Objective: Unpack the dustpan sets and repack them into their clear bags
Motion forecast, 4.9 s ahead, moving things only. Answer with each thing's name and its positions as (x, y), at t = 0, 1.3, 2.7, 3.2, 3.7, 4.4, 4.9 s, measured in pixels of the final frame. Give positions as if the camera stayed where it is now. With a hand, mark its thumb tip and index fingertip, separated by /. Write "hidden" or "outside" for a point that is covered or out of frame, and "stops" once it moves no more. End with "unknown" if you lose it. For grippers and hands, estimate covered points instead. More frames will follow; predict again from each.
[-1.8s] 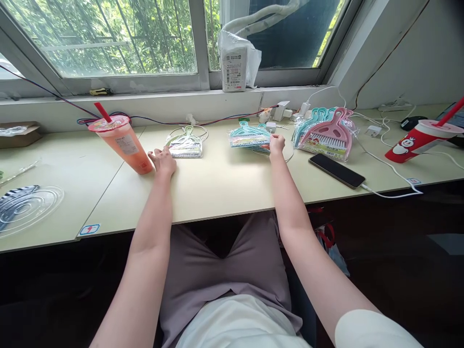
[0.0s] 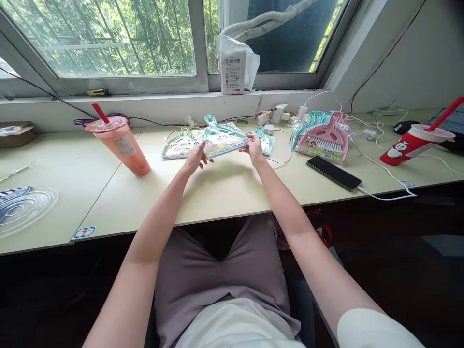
teal dustpan: (222, 136) (207, 134) (211, 155) (233, 129) (236, 129) (211, 143) (207, 144)
small teal hand brush: (222, 135) (206, 133) (211, 155) (233, 129) (235, 128) (208, 143) (207, 145)
colorful paper label card: (225, 146) (215, 146) (225, 156) (243, 136) (243, 136) (221, 152) (225, 181)
clear plastic bag: (222, 137) (207, 135) (195, 155) (182, 145) (182, 141) (174, 143) (174, 143)
left hand: (206, 139)/(211, 152) (203, 147)/(202, 141) (191, 141)/(191, 145) (164, 138)/(165, 140) (176, 136)/(180, 152) (200, 143)/(197, 143) (191, 138)/(192, 139)
right hand: (246, 137)/(245, 136) (218, 146)/(221, 152) (227, 152)/(226, 147) (246, 134)/(248, 132) (245, 135)/(248, 134) (226, 148)/(227, 148) (220, 159)/(221, 152)

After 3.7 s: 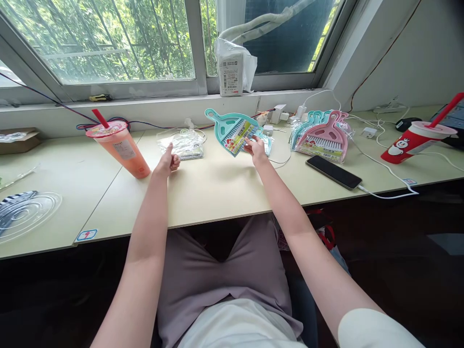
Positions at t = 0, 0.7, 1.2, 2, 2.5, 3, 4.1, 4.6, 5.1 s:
teal dustpan: (234, 130) (210, 145) (206, 146) (197, 147) (200, 149) (208, 156) (198, 159) (198, 174) (198, 174)
small teal hand brush: (233, 130) (207, 145) (206, 147) (196, 147) (200, 150) (208, 155) (248, 135) (233, 171) (233, 169)
colorful paper label card: (241, 137) (220, 154) (224, 182) (234, 156) (234, 154) (239, 163) (239, 163) hidden hidden
left hand: (175, 138)/(179, 154) (198, 145)/(196, 145) (189, 140)/(191, 142) (178, 138)/(182, 139) (183, 138)/(186, 142) (195, 142)/(197, 145) (186, 145)/(187, 151) (194, 161)/(190, 165) (183, 147)/(179, 156)
right hand: (243, 136)/(246, 135) (224, 150)/(226, 149) (219, 160)/(219, 153) (246, 159)/(238, 154) (235, 162)/(231, 158) (223, 146)/(223, 144) (239, 124)/(231, 134) (231, 160)/(234, 162) (240, 148)/(235, 149)

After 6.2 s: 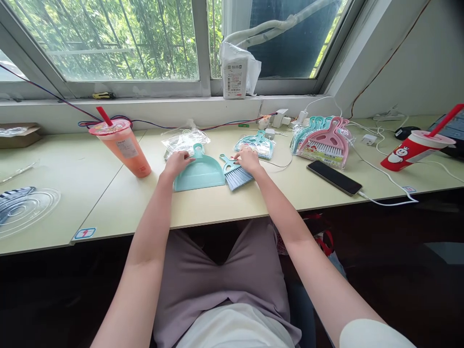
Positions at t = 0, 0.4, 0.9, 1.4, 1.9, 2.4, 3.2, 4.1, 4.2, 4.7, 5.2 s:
teal dustpan: (199, 172) (190, 154) (206, 165) (216, 170) (216, 170) (208, 148) (200, 144) (219, 162) stops
small teal hand brush: (234, 172) (228, 165) (218, 163) (215, 167) (215, 167) (208, 148) (200, 145) (217, 156) stops
colorful paper label card: hidden hidden hidden hidden hidden hidden (239, 151) (220, 167) (220, 166) (220, 170) (219, 171)
left hand: (195, 159)/(187, 162) (179, 142)/(180, 145) (213, 155)/(211, 152) (215, 155)/(210, 160) (214, 156)/(213, 156) (200, 153)/(200, 149) (200, 151)/(193, 145) (208, 157)/(212, 163) (208, 161)/(212, 163) (212, 171)/(215, 163) (212, 171)/(215, 163)
right hand: (234, 162)/(234, 160) (229, 150)/(229, 148) (223, 149)/(226, 151) (215, 154)/(215, 154) (215, 154)/(216, 155) (227, 167)/(227, 161) (232, 146)/(234, 138) (214, 159)/(219, 164) (216, 158)/(220, 163) (216, 164)/(219, 166) (215, 165)/(220, 165)

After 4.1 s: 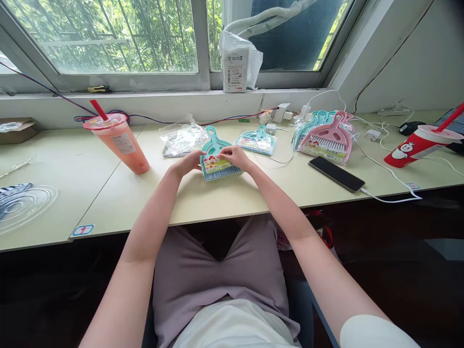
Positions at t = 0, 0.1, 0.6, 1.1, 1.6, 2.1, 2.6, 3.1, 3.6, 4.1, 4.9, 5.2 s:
teal dustpan: (218, 158) (218, 157) (217, 156) (216, 156) (217, 157) (215, 154) (211, 137) (212, 139) (212, 140) (212, 140) (219, 137) (223, 133)
small teal hand brush: (217, 152) (216, 152) (214, 151) (214, 152) (213, 152) (213, 149) (209, 135) (211, 137) (211, 138) (211, 138) (217, 135) (220, 131)
colorful paper label card: (219, 163) (219, 162) (220, 166) (219, 167) (219, 167) (218, 162) (218, 147) (220, 148) (220, 149) (220, 149) (226, 143) (231, 140)
left hand: (208, 153)/(211, 159) (207, 157)/(211, 159) (211, 167)/(214, 159) (211, 167)/(215, 159) (209, 153)/(211, 159) (210, 163)/(211, 154) (206, 151)/(204, 140) (209, 154)/(207, 143) (209, 154)/(208, 145) (210, 153)/(207, 145) (185, 133)/(184, 132) (186, 150)/(188, 140)
right hand: (214, 155)/(219, 160) (215, 154)/(220, 159) (215, 160)/(219, 162) (215, 162)/(219, 161) (216, 160)/(217, 161) (220, 148)/(221, 147) (221, 143)/(221, 142) (220, 149)/(222, 145) (222, 148)/(223, 146) (221, 149)/(223, 146) (225, 146)/(229, 142) (228, 143)/(233, 140)

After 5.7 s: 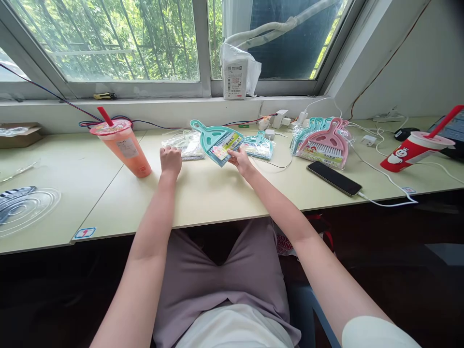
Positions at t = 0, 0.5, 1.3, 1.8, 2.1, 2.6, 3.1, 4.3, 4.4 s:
teal dustpan: (219, 142) (224, 139) (227, 146) (227, 152) (222, 154) (221, 149) (219, 147) (215, 139) (215, 139)
small teal hand brush: (218, 140) (221, 137) (225, 145) (225, 151) (221, 153) (219, 148) (218, 146) (214, 137) (215, 137)
clear plastic bag: (183, 144) (187, 151) (189, 153) (190, 152) (187, 150) (188, 145) (187, 141) (204, 124) (206, 124)
left hand: (180, 155)/(185, 152) (170, 150)/(178, 147) (174, 153)/(175, 146) (171, 150)/(174, 147) (199, 156)/(195, 160) (190, 150)/(192, 150) (187, 147)/(190, 146) (185, 135)/(178, 130) (193, 135)/(199, 135)
right hand: (226, 150)/(229, 147) (230, 148)/(234, 146) (234, 152)/(236, 149) (236, 156)/(238, 149) (233, 156)/(234, 150) (232, 152)/(233, 148) (229, 151)/(231, 146) (220, 147)/(226, 146) (220, 147)/(226, 145)

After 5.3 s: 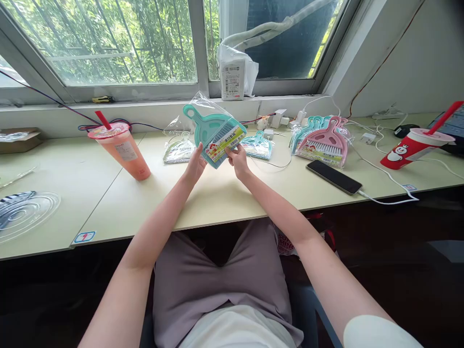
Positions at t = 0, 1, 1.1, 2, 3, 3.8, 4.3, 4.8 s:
teal dustpan: (218, 136) (217, 138) (218, 139) (215, 137) (217, 136) (202, 142) (208, 146) (214, 146)
small teal hand brush: (216, 133) (215, 135) (216, 136) (214, 135) (216, 133) (200, 140) (205, 143) (212, 143)
colorful paper label card: (225, 144) (225, 147) (225, 148) (223, 145) (225, 142) (206, 147) (211, 151) (218, 154)
clear plastic bag: (209, 129) (212, 134) (213, 135) (213, 135) (216, 136) (203, 144) (208, 148) (214, 147)
left hand: (202, 140)/(211, 136) (220, 158)/(215, 150) (221, 159)/(217, 151) (222, 157)/(222, 150) (218, 154)/(214, 147) (196, 154)/(195, 150) (197, 157)/(198, 154) (207, 162)/(210, 160)
right hand: (222, 145)/(227, 142) (233, 138)/(229, 147) (234, 137)/(230, 147) (223, 144)/(226, 143) (227, 146)/(227, 143) (233, 145)/(227, 140) (228, 148)/(229, 147) (231, 141)/(234, 145)

